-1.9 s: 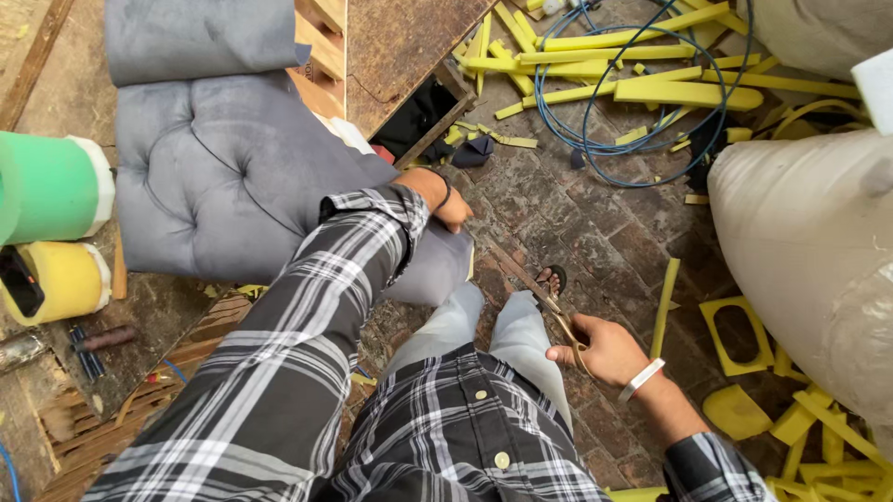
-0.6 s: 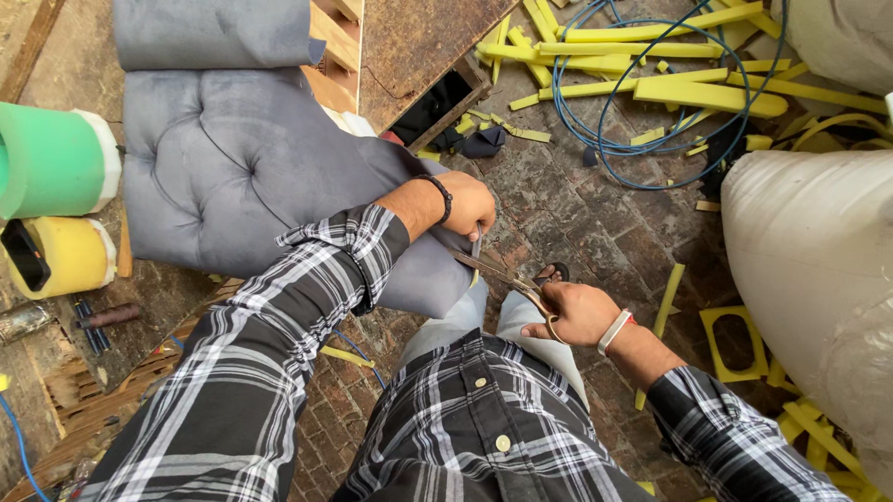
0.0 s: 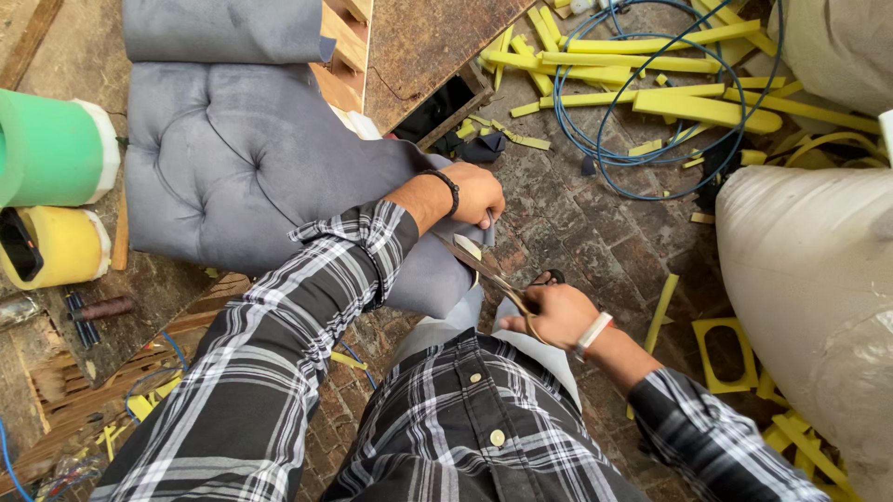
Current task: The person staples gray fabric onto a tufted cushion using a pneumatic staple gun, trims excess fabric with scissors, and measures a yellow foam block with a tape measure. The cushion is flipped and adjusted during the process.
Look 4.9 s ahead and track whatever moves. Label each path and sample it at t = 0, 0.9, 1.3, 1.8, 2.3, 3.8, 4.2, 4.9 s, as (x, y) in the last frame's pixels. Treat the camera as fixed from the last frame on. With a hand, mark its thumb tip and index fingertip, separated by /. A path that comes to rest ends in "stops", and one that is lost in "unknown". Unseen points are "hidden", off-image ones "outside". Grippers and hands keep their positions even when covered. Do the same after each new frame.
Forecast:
large metal scissors: (500, 282) (475, 255) (480, 249) (429, 194) (420, 176) (531, 328) (535, 316) (550, 254)
gray tufted cushion: (251, 139) (251, 139) (251, 139) (251, 139) (251, 139) (281, 154) (290, 175) (277, 191)
gray fabric offcut: hidden (441, 166) (428, 159) (437, 156) (460, 146) hidden hidden hidden
gray fabric offcut: hidden hidden hidden hidden hidden hidden (480, 242) (469, 226)
left hand: (483, 226)/(488, 218) (490, 209)/(498, 205) (508, 162)/(510, 160) (532, 154)/(531, 151) (544, 144)/(544, 143) (480, 241)/(476, 202) (477, 229)/(481, 218) (486, 231)/(487, 226)
right hand: (504, 324)/(537, 319) (465, 282)/(490, 285) (456, 249)/(486, 263) (461, 231)/(475, 245) (444, 206)/(461, 218) (519, 389)/(532, 384) (534, 379)/(548, 369) (561, 296)/(579, 279)

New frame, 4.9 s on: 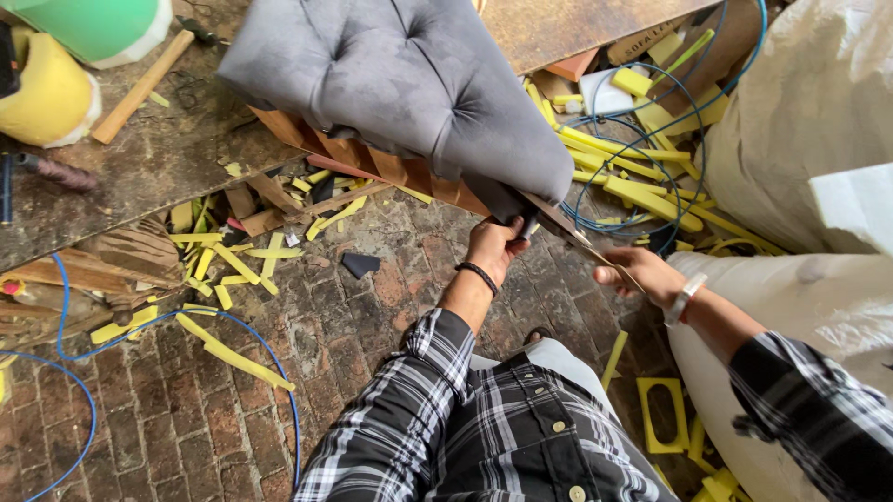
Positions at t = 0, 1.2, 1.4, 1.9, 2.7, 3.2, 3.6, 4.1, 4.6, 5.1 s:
large metal scissors: (579, 240) (589, 250) (572, 238) (588, 237) (558, 212) (564, 209) (553, 211) (519, 237) (372, 207) (177, 165)
gray fabric offcut: (505, 206) (502, 215) (495, 212) (503, 224) (518, 227) (498, 241) (497, 252) (384, 305) hidden hidden
left hand: (521, 213)/(521, 210) (504, 216)/(505, 210) (503, 216)/(508, 214) (507, 222)/(509, 221) (525, 224)/(523, 221) (501, 239)/(502, 237) (501, 256)/(500, 252) (394, 303)/(371, 308) (404, 214)/(414, 224) (214, 196)/(196, 194)
right hand: (591, 272)/(593, 273) (606, 297)/(628, 299) (585, 281)/(592, 268) (613, 281)/(628, 282) (592, 244)/(629, 250) (603, 235)/(649, 242) (580, 241)/(617, 246) (543, 280)/(564, 287) (422, 262)/(420, 263) (407, 155)/(407, 143)

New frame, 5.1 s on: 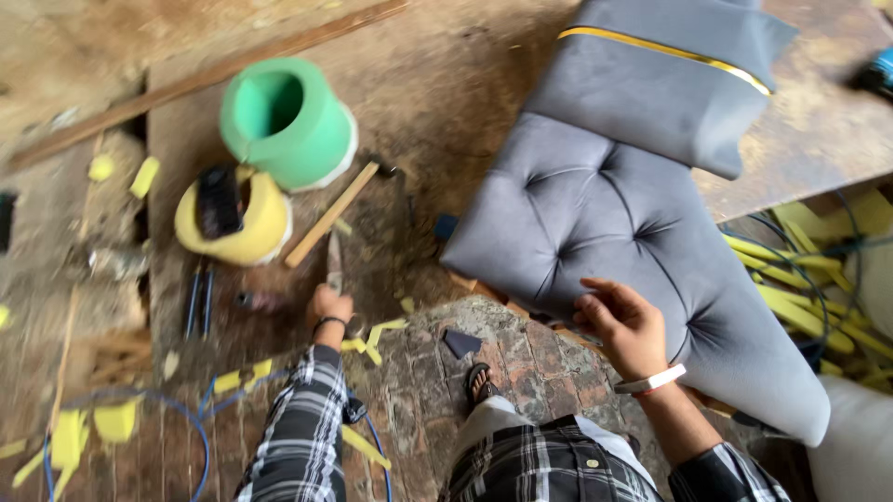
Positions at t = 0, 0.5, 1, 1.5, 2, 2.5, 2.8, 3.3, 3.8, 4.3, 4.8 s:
gray tufted cushion: (628, 188) (628, 188) (628, 188) (561, 157) (553, 149) (557, 161) (556, 147) (548, 155) (540, 154) stops
blue pneumatic staple gun: (878, 72) (878, 72) (878, 72) (878, 72) (878, 72) (878, 72) (878, 72) (863, 96) (821, 128) (764, 47) (758, 46)
left hand: (355, 289)/(337, 283) (388, 227)/(381, 210) (704, 167)/(688, 133) (627, 102)/(610, 106) (644, 133)/(605, 126) (635, 125)/(628, 89) (618, 116)/(592, 101) (641, 111)/(597, 100) (647, 98)/(606, 94) (658, 84)/(626, 79) (667, 85)/(634, 78)
right hand: (579, 306)/(576, 288) (556, 321)/(551, 309) (732, 314)/(720, 299) (721, 182)/(727, 130) (665, 89)/(628, 58) (632, 92)/(605, 55) (655, 91)/(635, 20) (804, 139)/(846, 81) (800, 146)/(792, 146) (738, 79)/(754, 81) (745, 71)/(772, 73)

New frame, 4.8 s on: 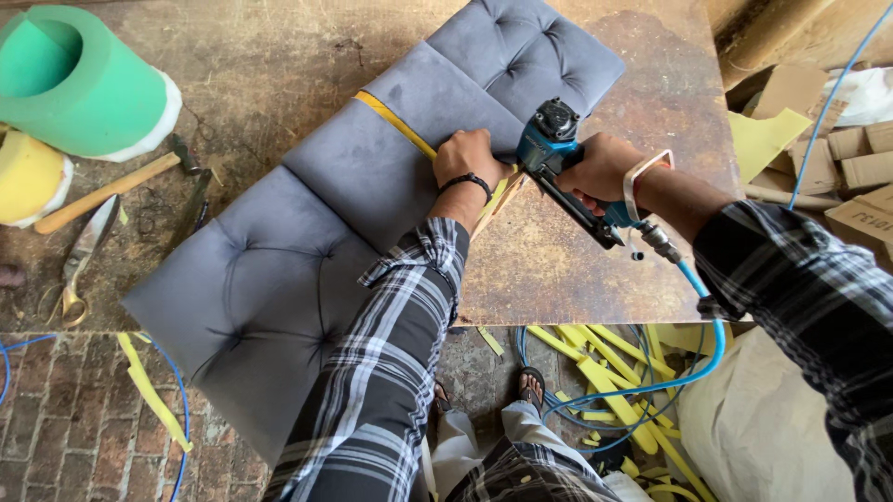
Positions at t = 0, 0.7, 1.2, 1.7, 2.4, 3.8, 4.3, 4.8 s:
blue pneumatic staple gun: (569, 167) (550, 180) (539, 203) (533, 202) (502, 230) (561, 266) (565, 268) (555, 268)
left hand: (511, 169)/(486, 149) (483, 174)/(458, 138) (464, 191)/(452, 153) (464, 197)/(453, 147) (479, 182)/(462, 162) (452, 208)/(436, 158) (421, 220)/(426, 163) (452, 250)/(434, 189)
right hand: (564, 185)/(584, 196) (542, 196)/(560, 206) (525, 215)/(538, 221) (525, 215)/(538, 224) (506, 248)/(523, 261) (554, 289)/(553, 244) (553, 295)/(535, 257) (551, 290)/(555, 250)

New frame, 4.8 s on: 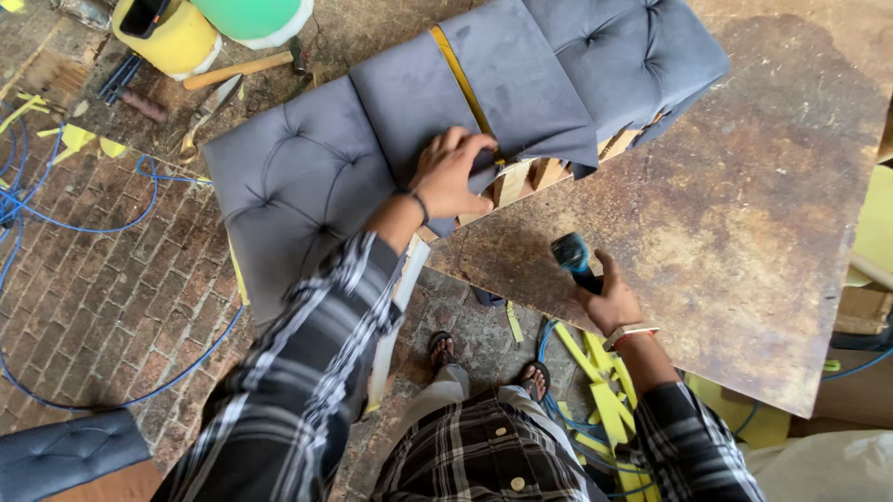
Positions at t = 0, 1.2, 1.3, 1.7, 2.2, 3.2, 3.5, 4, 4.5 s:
gray tufted cushion: (398, 139) (401, 157) stops
blue pneumatic staple gun: (579, 265) (413, 345) (398, 343) (364, 291) (386, 197) (378, 233) stops
green foam container: (257, 18) (257, 18) (257, 18) (257, 18) (257, 18) (371, 12) outside stops
left hand: (484, 210)/(488, 147) (311, 403)/(333, 343) (293, 396)/(319, 339) (266, 305)/(298, 268) (302, 103)/(309, 75) (363, 89)/(381, 83) (398, 60)/(406, 56) (447, 93)/(457, 91) (433, 44)/(440, 38)
right hand: (574, 290)/(597, 255) (439, 347)/(437, 317) (426, 347)/(426, 315) (390, 298)/(396, 271) (385, 199)/(401, 184) (359, 232)/(392, 226) (354, 232)/(383, 231) (353, 238)/(382, 236) (356, 236)/(390, 231)

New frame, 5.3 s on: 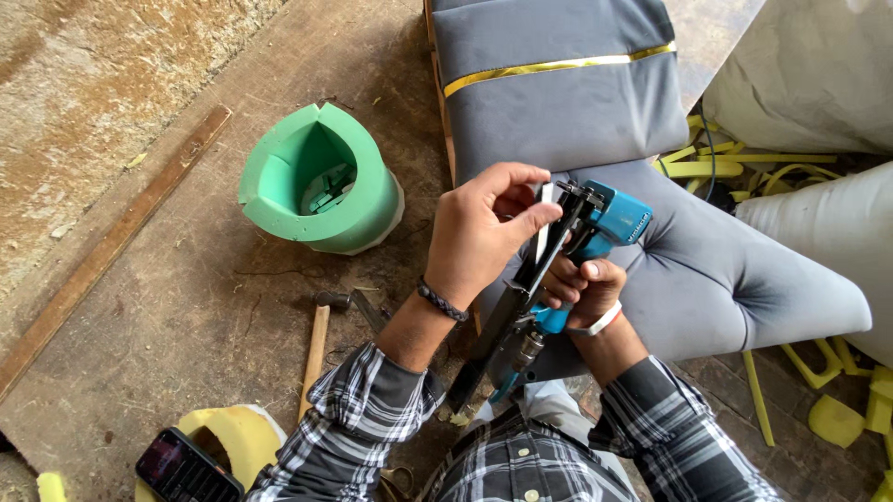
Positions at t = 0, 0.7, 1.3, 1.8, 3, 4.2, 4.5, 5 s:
gray tufted cushion: (579, 153) (579, 153) (579, 153) (579, 153) (579, 153) (479, 183) stops
blue pneumatic staple gun: (572, 251) (592, 227) (555, 233) (558, 229) (838, 276) (673, 102) (624, 84) (596, 87)
left hand: (558, 213)/(541, 175) (503, 262)/(511, 242) (500, 256)/(526, 262) (483, 211)/(483, 209) (577, 225)/(548, 186) (525, 133)/(454, 117) (515, 141)/(465, 137) (524, 124)/(488, 126)
right hand: (591, 268)/(564, 242) (607, 232)/(594, 202) (565, 251)/(557, 262) (570, 247)/(543, 219) (818, 309)/(808, 299) (682, 118)/(678, 103) (641, 106)/(639, 100) (615, 102)/(630, 98)

